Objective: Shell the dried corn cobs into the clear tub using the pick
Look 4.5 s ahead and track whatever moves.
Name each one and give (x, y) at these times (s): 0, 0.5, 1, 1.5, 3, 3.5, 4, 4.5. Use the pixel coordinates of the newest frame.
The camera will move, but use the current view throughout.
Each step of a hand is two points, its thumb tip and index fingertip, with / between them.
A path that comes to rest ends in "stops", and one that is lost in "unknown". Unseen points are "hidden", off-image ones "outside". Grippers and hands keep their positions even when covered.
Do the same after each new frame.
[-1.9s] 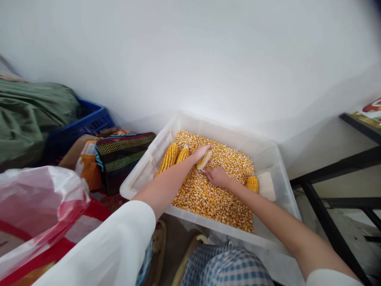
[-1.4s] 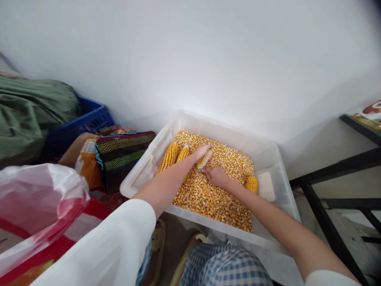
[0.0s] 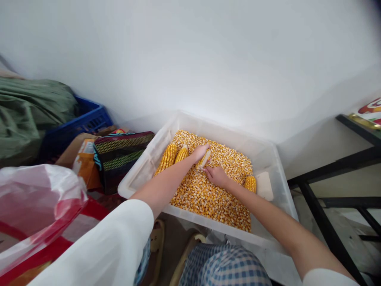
partly shelled corn cob: (204, 159) (204, 159) (204, 158) (204, 158) (204, 161) (198, 143) (190, 121) (178, 114)
small green pick: (204, 169) (204, 170) (204, 169) (204, 169) (205, 170) (207, 170) (221, 172) hidden
orange-handled screwdriver: hidden hidden hidden hidden (166, 160) (166, 160) (169, 159) (190, 152)
right hand: (205, 171)/(208, 173) (204, 172)/(207, 173) (205, 171)/(205, 170) (205, 171)/(207, 171) (206, 173)/(207, 173) (207, 172)/(210, 174) (174, 146)/(179, 146) (201, 138)/(200, 138)

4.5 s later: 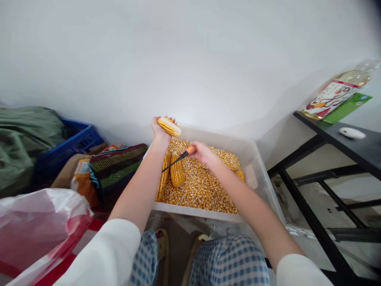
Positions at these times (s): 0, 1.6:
right hand: (191, 145)/(190, 144) outside

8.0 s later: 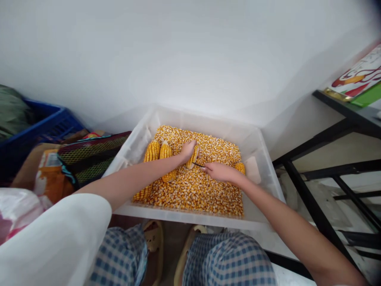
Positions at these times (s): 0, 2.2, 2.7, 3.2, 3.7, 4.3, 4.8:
partly shelled corn cob: hidden hidden hidden (190, 152) (197, 152) (190, 138) (189, 126)
orange-handled screwdriver: (201, 166) (202, 170) (201, 168) (199, 168) (199, 169) (208, 151) (208, 145)
right hand: (203, 170)/(205, 174) (203, 173)/(205, 176) (200, 170)/(200, 174) (199, 171)/(198, 174) (202, 173)/(201, 175) (211, 153)/(212, 161) (201, 125)/(198, 128)

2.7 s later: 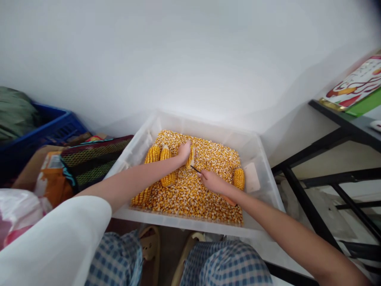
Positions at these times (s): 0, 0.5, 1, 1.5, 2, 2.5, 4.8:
partly shelled corn cob: hidden (191, 157) (197, 157) (191, 143) (190, 132) (201, 140) (182, 146)
orange-handled screwdriver: (201, 173) (199, 173) (199, 174) (208, 156) (208, 151) (221, 150) (198, 149)
right hand: (200, 175)/(200, 179) (198, 176)/(198, 179) (201, 178)/(201, 180) (210, 158)/(211, 167) (201, 131)/(198, 133) (217, 128)/(211, 131) (200, 151)/(198, 154)

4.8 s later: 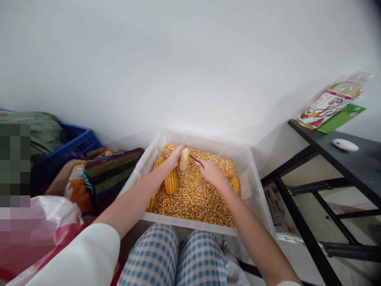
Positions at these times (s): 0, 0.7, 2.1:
partly shelled corn cob: (184, 159) (186, 167) (186, 167)
left hand: (189, 147)/(189, 150) (191, 154)/(190, 161) (188, 150)/(191, 158)
right hand: (199, 164)/(197, 165) (200, 170)/(199, 171) (199, 169)/(200, 174)

